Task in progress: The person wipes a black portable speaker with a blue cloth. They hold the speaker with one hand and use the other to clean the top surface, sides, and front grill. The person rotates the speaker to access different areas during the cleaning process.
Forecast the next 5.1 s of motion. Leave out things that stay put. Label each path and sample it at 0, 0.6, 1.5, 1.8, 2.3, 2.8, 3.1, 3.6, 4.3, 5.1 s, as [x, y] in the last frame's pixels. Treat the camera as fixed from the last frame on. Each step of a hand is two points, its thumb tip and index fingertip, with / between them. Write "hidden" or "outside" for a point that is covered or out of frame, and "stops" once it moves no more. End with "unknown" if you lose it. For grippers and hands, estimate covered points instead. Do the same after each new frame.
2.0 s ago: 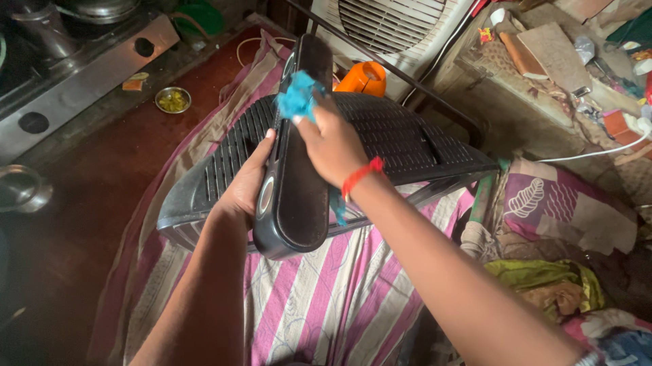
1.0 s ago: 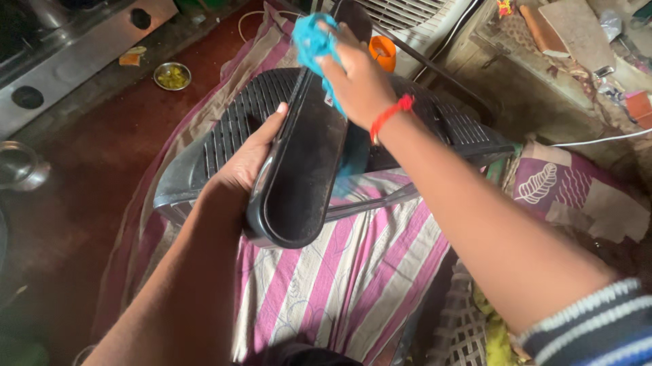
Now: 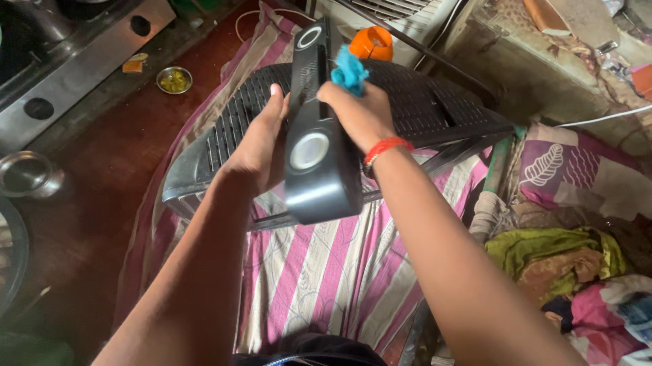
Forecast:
black portable speaker: [318, 107] [336, 106] [329, 110] [325, 104] [327, 105] [337, 92] [327, 106] stops
blue cloth: [349, 71] [382, 102] [381, 51] [398, 56] [363, 50] [243, 88] [358, 56] [410, 60] [394, 89] [380, 88]
left hand: [274, 88]/[317, 103] [310, 192]/[250, 126] [257, 179]/[255, 107] [248, 174]/[234, 88] [263, 173]/[230, 120] stops
right hand: [323, 89]/[326, 95] [354, 98]/[361, 96] [369, 65]/[380, 57] [398, 66]/[397, 52] [349, 59]/[366, 72] [246, 108]/[246, 104] [352, 72]/[365, 76] [409, 67]/[410, 64] [404, 80]/[389, 75] [392, 87]/[373, 85]

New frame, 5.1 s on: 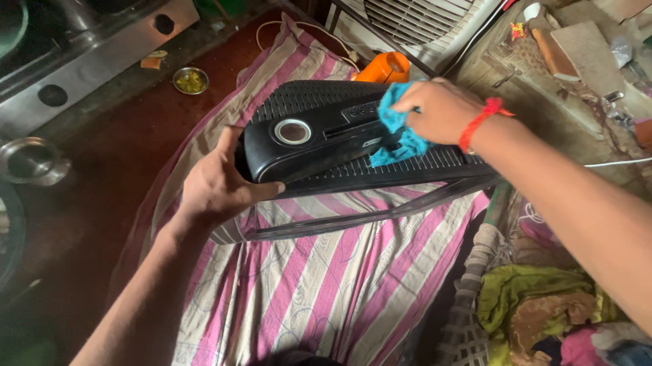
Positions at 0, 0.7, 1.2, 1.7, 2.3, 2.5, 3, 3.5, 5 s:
black portable speaker: [344, 130] [323, 137] [303, 142] [356, 121] [323, 139] [323, 137] [351, 126] [339, 129] [340, 130]
blue cloth: [397, 117] [343, 122] [339, 121] [262, 112] [339, 118] [327, 104] [248, 116] [357, 86] [393, 88]
right hand: [410, 118]/[391, 114] [360, 133]/[339, 131] [344, 97]/[349, 67] [277, 111]/[262, 104] [348, 116]/[334, 107] [336, 99]/[326, 89] [257, 139]/[245, 123] [364, 111]/[352, 86] [395, 105]/[395, 93]

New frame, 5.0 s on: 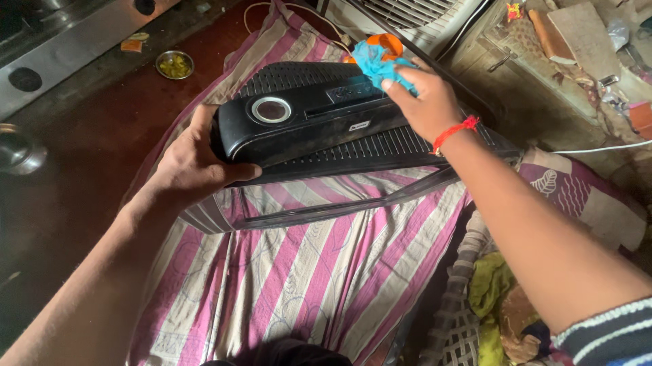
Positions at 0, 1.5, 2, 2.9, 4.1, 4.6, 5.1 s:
black portable speaker: [328, 110] [323, 120] [331, 113] [342, 96] [330, 103] [336, 107] [335, 109]
blue cloth: [383, 66] [315, 79] [374, 70] [318, 111] [436, 100] [450, 116] [447, 113]
left hand: [253, 175]/[232, 119] [254, 175]/[232, 124] [256, 174]/[234, 122] [255, 175]/[225, 116] [225, 118]/[193, 76] [242, 148]/[235, 99] [241, 156]/[237, 99]
right hand: [384, 84]/[385, 72] [326, 107]/[320, 89] [371, 96]/[378, 77] [321, 139]/[321, 125] [415, 91]/[419, 86] [426, 117]/[434, 103] [422, 123]/[430, 110]

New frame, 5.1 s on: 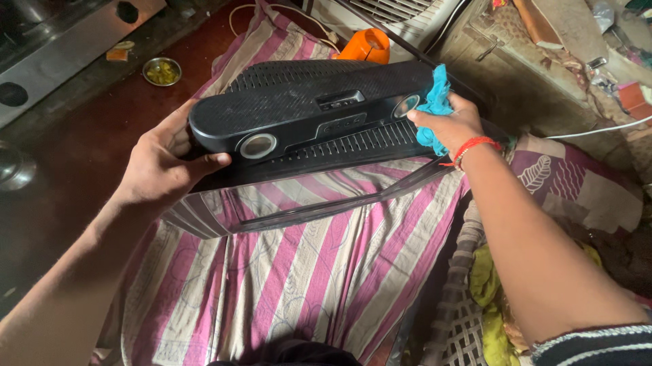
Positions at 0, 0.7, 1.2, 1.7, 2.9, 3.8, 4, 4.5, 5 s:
black portable speaker: [321, 107] [319, 110] [317, 109] [317, 112] [320, 112] [308, 121] [312, 123] [321, 108] [321, 114]
blue cloth: [435, 105] [397, 74] [397, 70] [382, 87] [402, 75] [291, 83] [294, 88] [410, 64] [352, 74]
left hand: [227, 159]/[220, 102] [242, 173]/[222, 123] [241, 170]/[223, 125] [241, 171]/[219, 121] [241, 173]/[227, 132] [254, 174]/[215, 133] [252, 169]/[214, 131] [252, 172]/[215, 134] [257, 171]/[221, 142]
right hand: [411, 116]/[418, 103] [403, 69]/[409, 37] [396, 86]/[403, 78] [385, 100]/[382, 89] [400, 82]/[406, 85] [294, 97]/[287, 51] [294, 96]/[292, 69] [406, 62]/[415, 41] [348, 78]/[352, 69]

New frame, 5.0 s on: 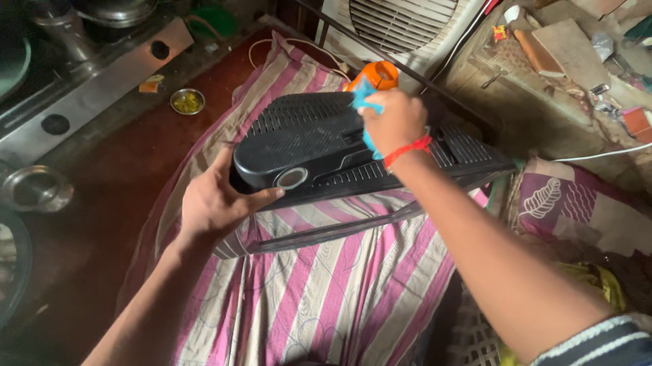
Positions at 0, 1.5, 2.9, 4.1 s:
black portable speaker: [338, 142] [337, 146] [353, 136] [332, 143]
blue cloth: [366, 104] [372, 102] [289, 120] [304, 108]
right hand: [362, 108]/[366, 100] [369, 112]/[373, 102] [290, 138]/[287, 129] [304, 124]/[310, 117]

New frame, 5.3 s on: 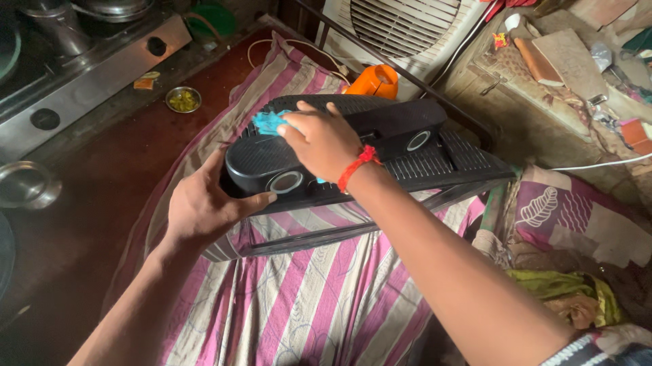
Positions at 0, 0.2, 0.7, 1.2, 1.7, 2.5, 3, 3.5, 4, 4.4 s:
blue cloth: [271, 123] [296, 117] [334, 108] [364, 99] [396, 95] [437, 88] [423, 109] [407, 112] [340, 114] [230, 146]
left hand: [271, 201]/[244, 166] [270, 199]/[246, 165] [270, 200]/[244, 165] [269, 197]/[245, 164] [270, 200]/[242, 170] [272, 202]/[247, 157] [272, 202]/[246, 165] [273, 204]/[247, 164] [274, 203]/[245, 159] [257, 200]/[239, 167]
right hand: [282, 131]/[283, 122] [307, 122]/[309, 115] [342, 109]/[345, 105] [374, 100]/[378, 103] [401, 94]/[403, 96] [438, 78]/[455, 58] [431, 107]/[443, 66] [402, 107]/[402, 97] [338, 123]/[334, 107] [228, 159]/[225, 139]

